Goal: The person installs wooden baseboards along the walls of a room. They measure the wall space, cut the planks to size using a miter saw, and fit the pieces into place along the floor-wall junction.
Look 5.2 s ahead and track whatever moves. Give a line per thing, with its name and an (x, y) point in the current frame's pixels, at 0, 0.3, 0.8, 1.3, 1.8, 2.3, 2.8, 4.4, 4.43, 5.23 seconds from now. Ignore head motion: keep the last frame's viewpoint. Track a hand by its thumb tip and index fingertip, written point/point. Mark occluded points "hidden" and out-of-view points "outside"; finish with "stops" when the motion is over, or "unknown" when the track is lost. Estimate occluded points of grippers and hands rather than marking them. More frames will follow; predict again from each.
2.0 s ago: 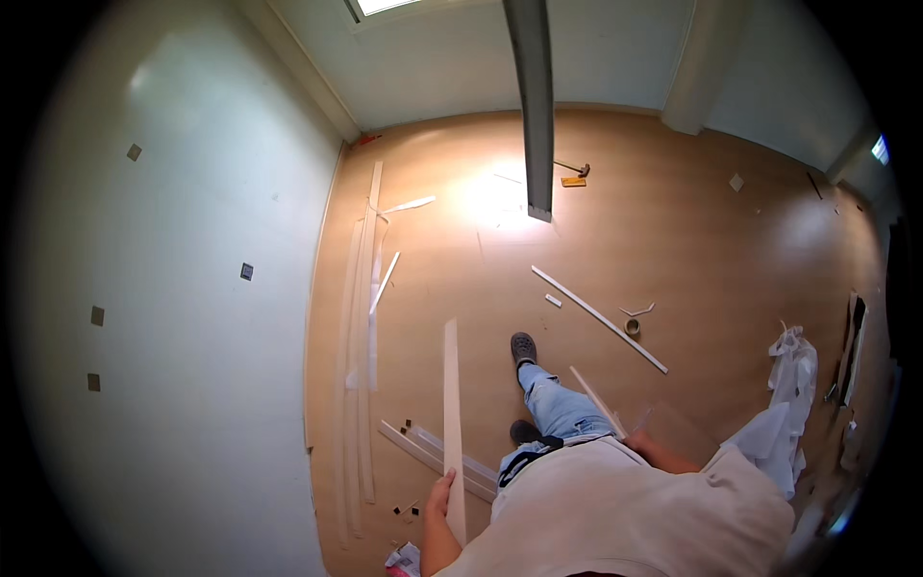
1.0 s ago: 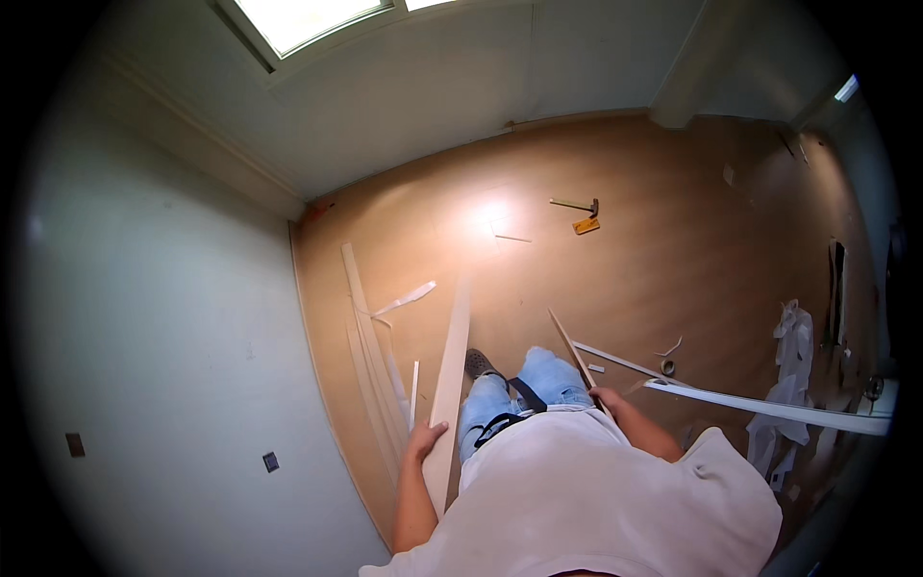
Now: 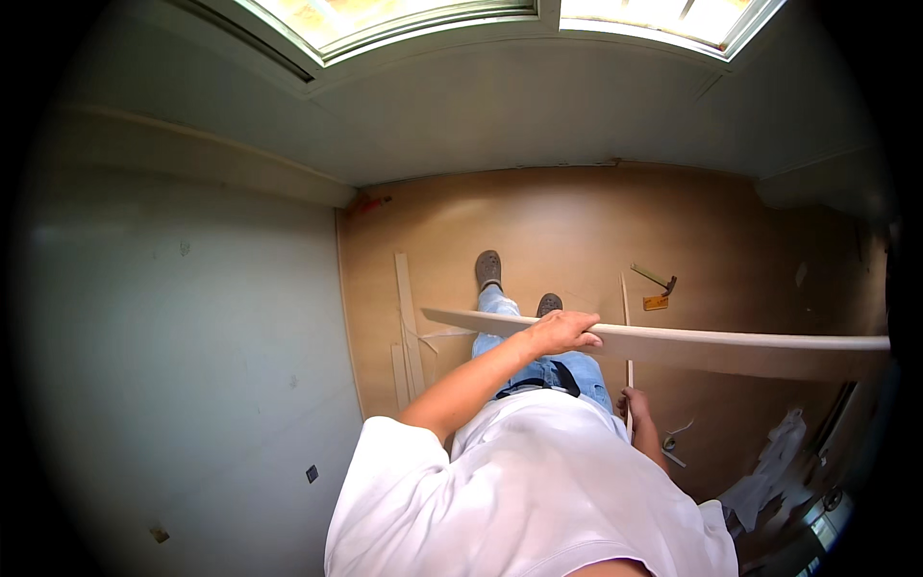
long wooden baseboard with yellow-striped back: (606, 342) (588, 284) (558, 211) (513, 188) (566, 197) (535, 251) stops
short wooden baseboard: (629, 378) (621, 354) (587, 343) (569, 359) (549, 365) (528, 367) (563, 369) (725, 371) (724, 371) (810, 351)
left hand: (597, 345)/(588, 330) (584, 279)/(582, 268) (536, 193)/(546, 189) (497, 176)/(504, 175) (544, 179)/(545, 180) (473, 202)/(472, 206) (478, 249)/(475, 253) (756, 244)/(752, 243) (766, 251)/(762, 249) (834, 352)/(835, 349)
right hand: (623, 390)/(621, 395) (613, 383)/(611, 387) (580, 388)/(576, 395) (555, 397)/(553, 403) (528, 397)/(539, 405) (505, 394)/(513, 401) (555, 375)/(561, 380) (732, 366)/(721, 364) (736, 369)/(725, 362) (791, 353)/(787, 342)

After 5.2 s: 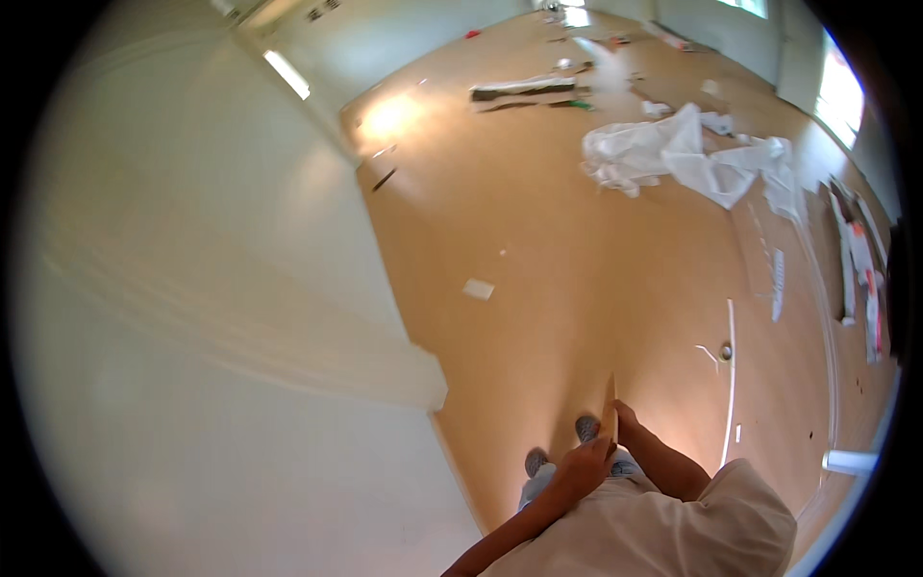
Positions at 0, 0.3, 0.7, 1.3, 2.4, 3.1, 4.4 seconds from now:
short wooden baseboard: (611, 418) (663, 414) (650, 424) (738, 431) (819, 389) (832, 417) (868, 411)
pencil: hidden (680, 428) (678, 476) (748, 453) hidden hidden hidden
left hand: (614, 454)/(607, 446) (629, 427)/(625, 422) (656, 368)/(651, 362) (617, 386)/(610, 388) (762, 301)/(759, 298) (834, 295)/(829, 298) (884, 304)/(880, 306)
right hand: (614, 400)/(603, 408) (655, 433)/(670, 424) (647, 484)/(661, 478) (739, 443)/(733, 451) (824, 393)/(810, 400) (832, 420)/(824, 423) (871, 412)/(865, 418)

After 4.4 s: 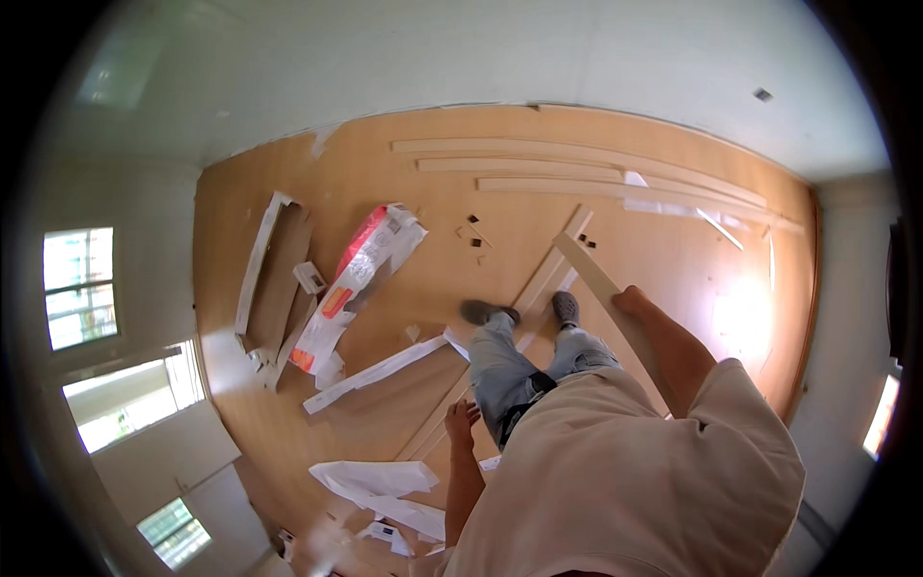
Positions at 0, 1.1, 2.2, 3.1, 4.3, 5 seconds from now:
short wooden baseboard: (617, 310) (479, 200) hidden (353, 143) (304, 210) (326, 203)
left hand: (465, 401)/(469, 400) (356, 298)/(360, 303) (267, 244)/(271, 247) (252, 240)/(256, 241) (204, 254)/(206, 258) (281, 160)/(286, 155)
right hand: (614, 299)/(624, 303) (448, 188)/(468, 192) (339, 149)/(350, 152) (302, 129)/(315, 129) (257, 181)/(265, 183) (302, 178)/(308, 178)

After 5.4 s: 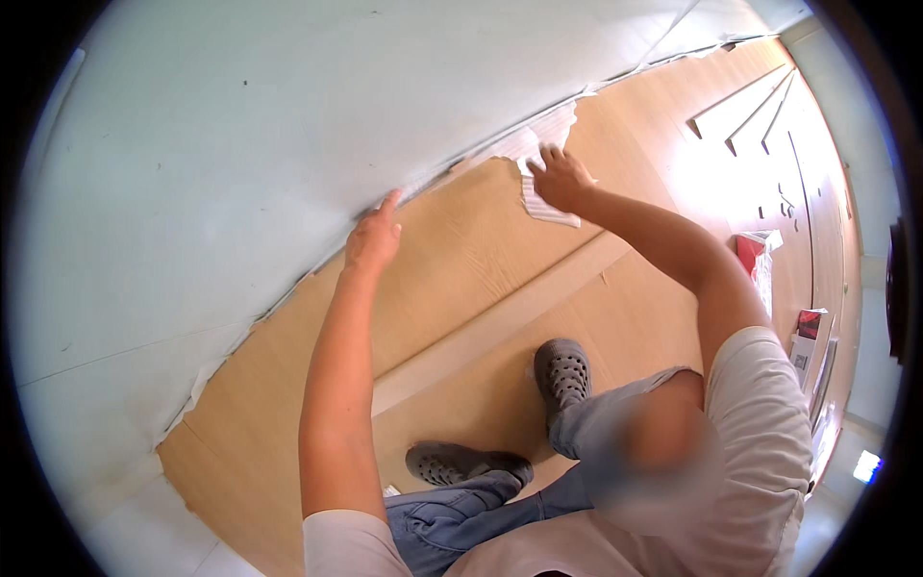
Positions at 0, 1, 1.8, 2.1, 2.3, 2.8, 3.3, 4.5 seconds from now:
white foam underlay scrap: (542, 141) (590, 204) (648, 221) (639, 217) stops
left hand: (391, 230)/(390, 195) (358, 246)/(345, 238) (390, 281)/(382, 296) (314, 278)/(300, 291) (296, 290)/(287, 309) (263, 320)/(248, 328) (266, 315)/(259, 324) (252, 328)/(254, 330)
right hand: (534, 185)/(528, 165) (448, 176)/(462, 162) (599, 190)/(608, 177) (536, 222)/(536, 210) (539, 221)/(536, 210) (536, 217)/(534, 208) stops

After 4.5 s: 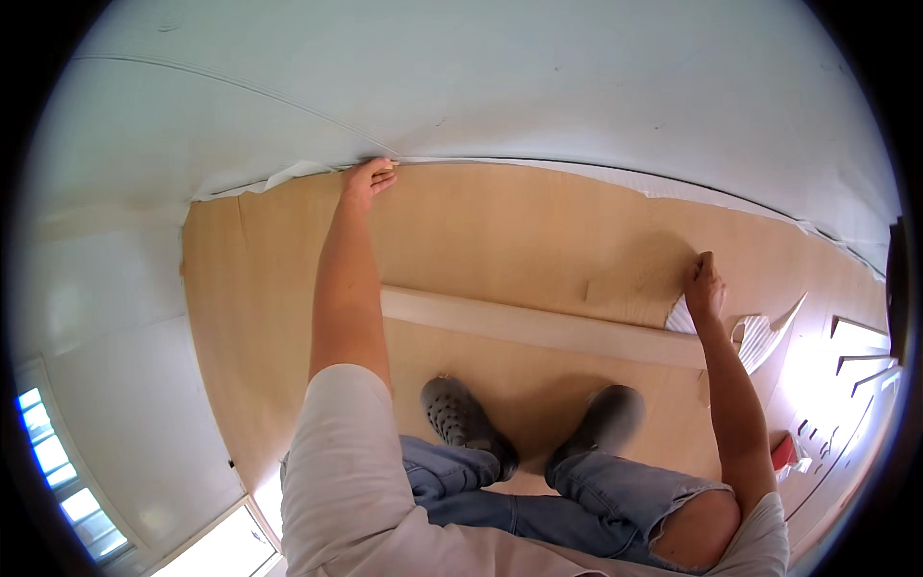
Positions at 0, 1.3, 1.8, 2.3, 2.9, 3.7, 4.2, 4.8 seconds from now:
small wooden spacer: hidden (268, 177) (268, 177) (259, 189) hidden hidden (240, 337) (240, 337)
small wooden spacer: hidden hidden (215, 197) (215, 197) (205, 222) (235, 339) (263, 404) (263, 404)
small wooden spacer: hidden hidden hidden hidden (203, 207) (203, 207) (197, 220) (222, 303)
left hand: (386, 157)/(385, 161) (361, 418)/(361, 415) (278, 325)/(264, 331) (258, 326)/(248, 323) (266, 338)/(260, 332) (273, 341)/(268, 335) stops
right hand: (697, 264)/(701, 262) (652, 288)/(662, 281) (520, 224)/(529, 222) (277, 190)/(271, 188) (233, 203)/(229, 204) (232, 222)/(230, 219) (206, 215)/(203, 214) (228, 244)/(225, 231)

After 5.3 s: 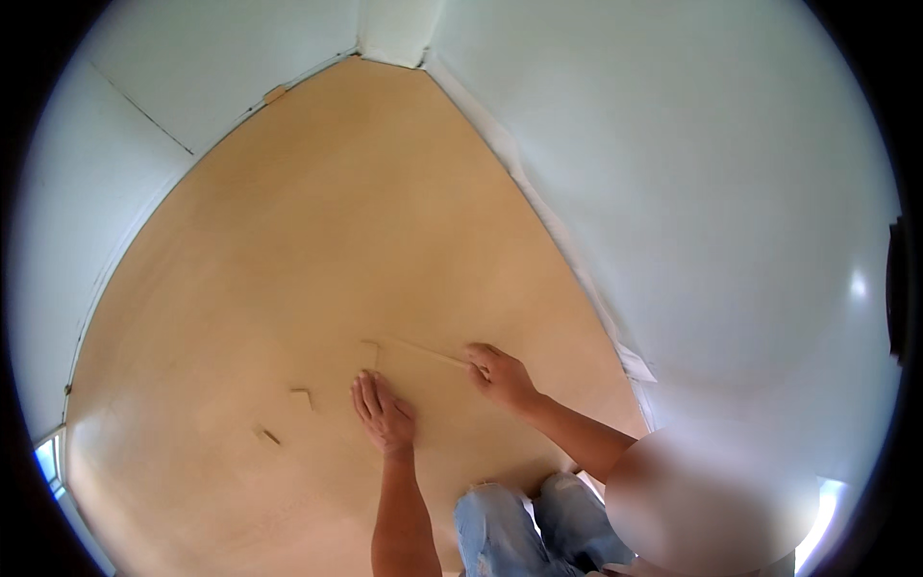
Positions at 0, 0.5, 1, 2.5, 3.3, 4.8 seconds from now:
short wooden baseboard: (594, 499) (594, 499) (594, 499) (602, 511) (616, 537) (615, 548)
left hand: (390, 395)/(377, 373) (352, 386)/(338, 366) (391, 520)/(389, 515) (588, 510)/(600, 499) (612, 521)/(625, 512) (649, 503)/(656, 496)
right hand: (475, 368)/(473, 351) (604, 525)/(603, 523) (533, 569)/(530, 569) (583, 570)/(584, 570) stops

